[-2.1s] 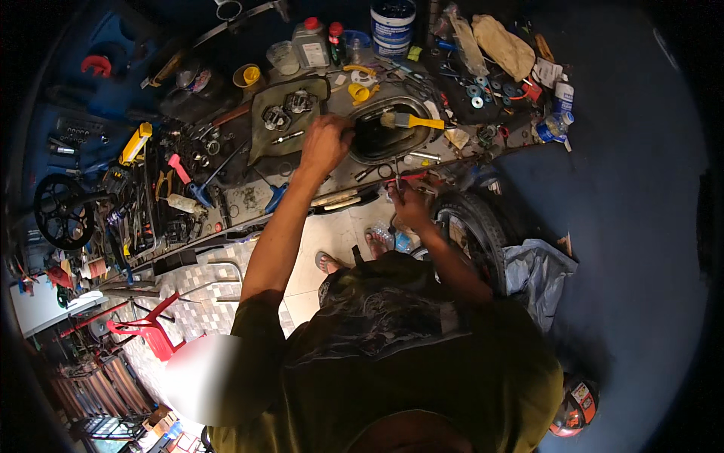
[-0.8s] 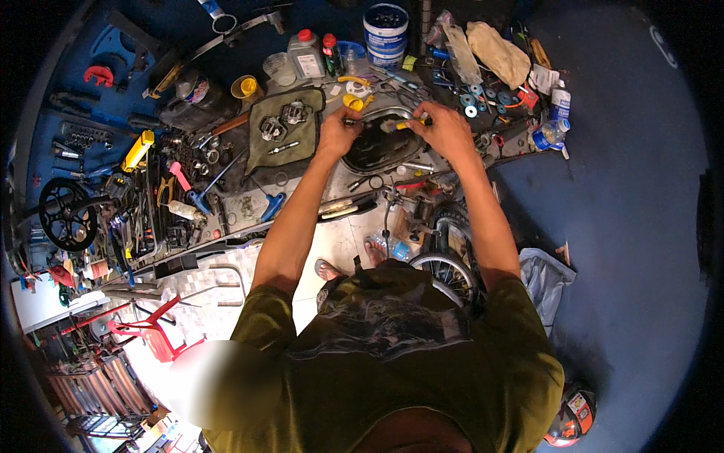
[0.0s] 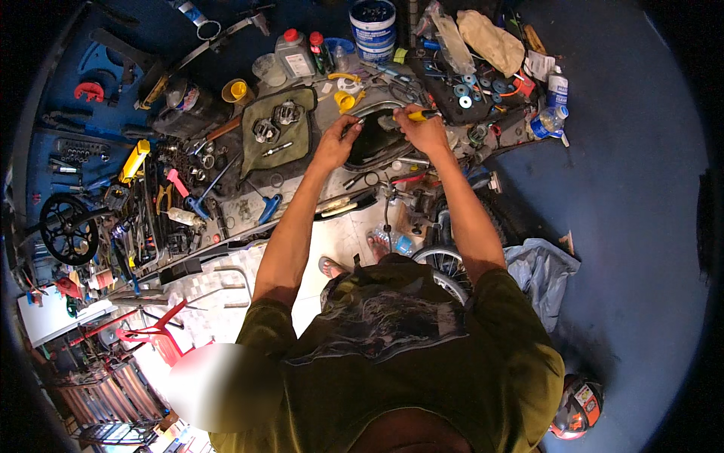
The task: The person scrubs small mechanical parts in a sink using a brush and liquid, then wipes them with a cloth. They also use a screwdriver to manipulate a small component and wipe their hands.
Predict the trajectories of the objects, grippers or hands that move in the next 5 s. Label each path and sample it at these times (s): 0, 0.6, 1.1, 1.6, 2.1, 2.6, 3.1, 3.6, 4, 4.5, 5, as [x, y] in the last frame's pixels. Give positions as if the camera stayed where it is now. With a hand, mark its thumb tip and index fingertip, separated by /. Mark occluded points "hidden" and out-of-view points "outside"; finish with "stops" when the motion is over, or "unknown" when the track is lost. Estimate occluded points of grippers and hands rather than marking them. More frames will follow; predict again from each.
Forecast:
yellow-handled brush: [409, 117] [405, 131] [405, 136] [402, 131] [392, 140] [408, 136] [403, 132] [392, 142] [390, 147] [396, 127] [400, 129]
left hand: [359, 126]/[355, 124] [361, 129]/[357, 124] [363, 128]/[361, 128] [355, 133]/[357, 133] [355, 137]/[355, 137] [353, 138]/[346, 132] [357, 135]/[349, 133] [360, 133]/[350, 129] [363, 134]/[351, 130] [351, 145]/[351, 136] [349, 135]/[348, 136]
right hand: [394, 111]/[400, 120] [387, 120]/[388, 130] [392, 126]/[392, 135] [396, 125]/[408, 127] [381, 133]/[388, 141] [389, 136]/[393, 132] [386, 130]/[395, 131] [383, 136]/[392, 141] [383, 136]/[392, 141] [382, 119]/[387, 129] [388, 124]/[400, 128]

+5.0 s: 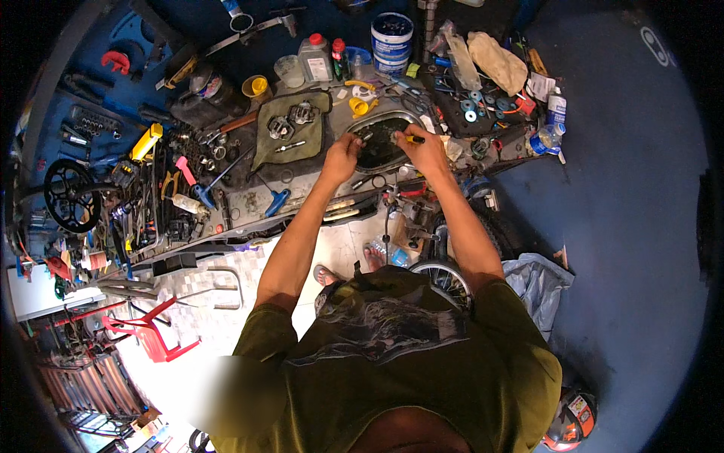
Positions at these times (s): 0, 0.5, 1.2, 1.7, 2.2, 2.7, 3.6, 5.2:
yellow-handled brush: [407, 138] [412, 141] [413, 134] [417, 135] [415, 142] [400, 149] [407, 140] [403, 152]
small metal pedal spindle: [363, 139] [363, 134] [365, 138] [363, 136] [361, 139] [363, 145] [359, 141] [257, 277]
metal air blow gun with hose: [390, 198] [390, 198] [390, 198] [390, 198] [390, 198] [390, 198] [390, 198] [367, 198]
left hand: [359, 140]/[358, 142] [361, 132]/[365, 144] [360, 144]/[358, 138] [361, 138]/[357, 134] [356, 134]/[364, 145] [358, 137]/[368, 146] [356, 144]/[361, 150] [250, 279]/[256, 271]
right hand: [397, 132]/[407, 137] [400, 129]/[400, 141] [396, 125]/[402, 134] [403, 122]/[404, 135] [398, 134]/[399, 143] [386, 144]/[393, 143] [407, 140]/[403, 129] [354, 211]/[355, 201]

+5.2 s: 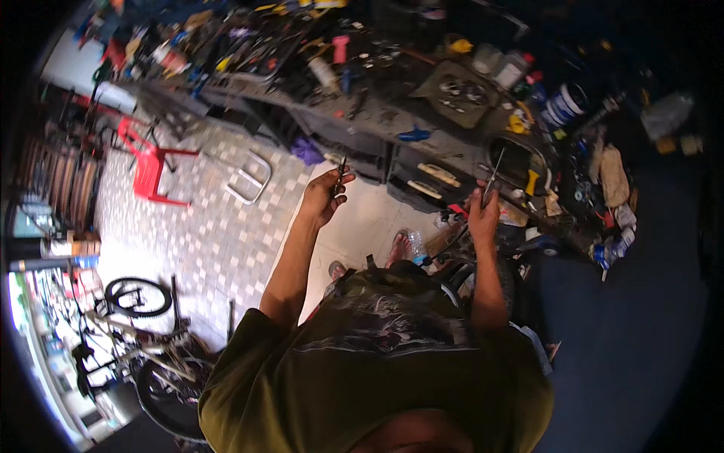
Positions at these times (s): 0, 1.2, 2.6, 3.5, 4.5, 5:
small metal pedal spindle: [340, 177] [256, 243] [264, 242] [261, 238] stops
metal air blow gun with hose: [489, 190] [261, 251] stops
left hand: [334, 173]/[344, 171] [254, 242]/[256, 240] [269, 246]/[264, 241] [259, 239]/[258, 236] stops
right hand: [470, 191]/[472, 185] [264, 259]/[272, 253] stops

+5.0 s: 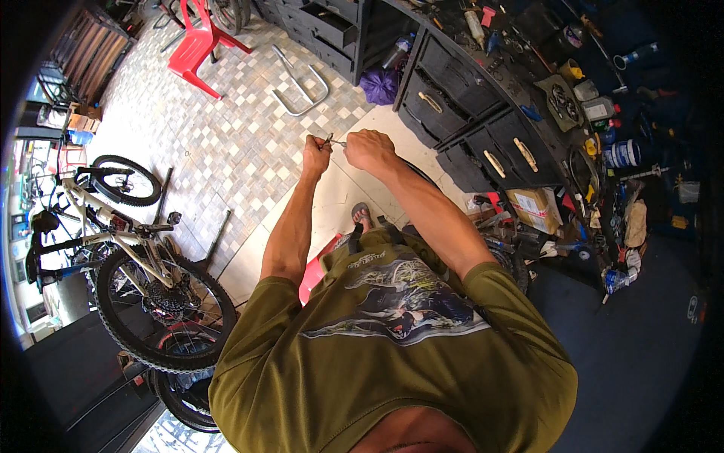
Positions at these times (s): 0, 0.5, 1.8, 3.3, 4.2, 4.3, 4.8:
small metal pedal spindle: [327, 140] [326, 140] [330, 141] [310, 35] [305, 72] [299, 90] [314, 110]
metal air blow gun with hose: [344, 145] [344, 143] [348, 143] [377, 147] [386, 132] [375, 137] [350, 121]
left hand: [328, 143]/[321, 143] [327, 143]/[319, 141] [329, 143]/[323, 138] [299, 34]/[320, 37] [300, 66]/[307, 68] [295, 80]/[301, 82] [310, 104]/[316, 106]
right hand: [348, 151]/[357, 149] [347, 150]/[356, 148] [357, 146]/[359, 149] [376, 154]/[381, 151] [384, 141]/[389, 137] [377, 146]/[383, 140] [356, 133]/[368, 136]

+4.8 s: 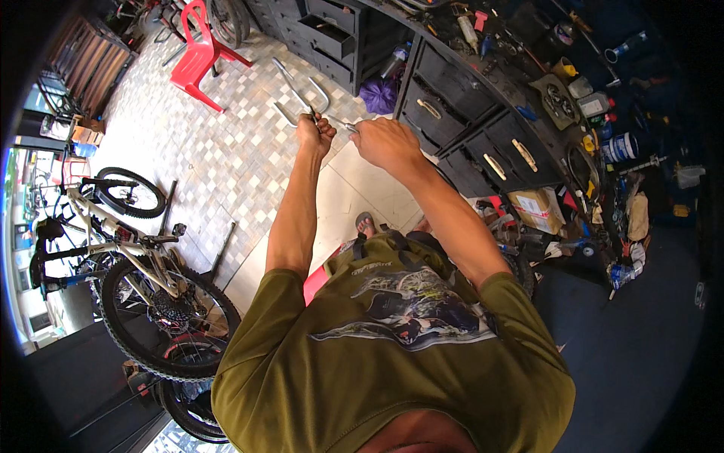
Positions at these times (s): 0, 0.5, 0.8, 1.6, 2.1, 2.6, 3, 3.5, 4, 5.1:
small metal pedal spindle: [315, 119] [310, 122] [310, 121] [382, 137] [515, 103] [545, 111] [548, 109] hidden hidden hidden
metal air blow gun with hose: [351, 128] [353, 139] [355, 137] [540, 173] [525, 183] hidden hidden hidden hidden hidden
left hand: [311, 113]/[317, 115] [307, 117]/[312, 117] [307, 119]/[312, 119] [383, 134]/[385, 139] [515, 107]/[512, 98] [544, 111]/[551, 103] [462, 55]/[459, 44] [274, 101]/[268, 105] [281, 15]/[276, 14] outside
right hand: [356, 139]/[368, 142] [359, 149]/[370, 149] [360, 149]/[372, 149] [530, 176]/[532, 177] [519, 181]/[522, 180] [498, 225]/[502, 220] [481, 151]/[479, 140] [356, 20]/[355, 16] outside outside

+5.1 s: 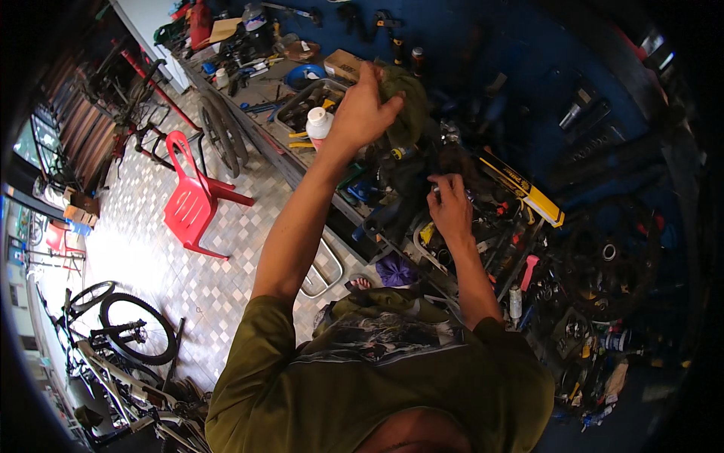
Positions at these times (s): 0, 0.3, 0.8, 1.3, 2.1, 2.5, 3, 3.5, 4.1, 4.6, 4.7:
olive green wiping cloth: [405, 108] [353, 209] [315, 351] [315, 378] [291, 370] [333, 357] [287, 402] [312, 355] [305, 367] [298, 371] [305, 367]
left hand: [403, 95]/[382, 82] [347, 201]/[338, 177] [289, 350]/[278, 348] [303, 361]/[309, 353] [277, 365]/[274, 350] [255, 348]/[271, 342] [234, 403]/[289, 372] [236, 390]/[273, 350] [302, 337]/[299, 313] [264, 352]/[284, 340] [262, 352]/[283, 336]
right hand: [431, 195]/[432, 179] [398, 201]/[400, 181] [321, 346]/[322, 320] [282, 369]/[273, 355] [320, 328]/[314, 334] [325, 330]/[312, 333] [282, 398]/[281, 376] [299, 305]/[282, 317] [278, 366]/[283, 362] [284, 397]/[276, 372] [277, 389]/[272, 367]

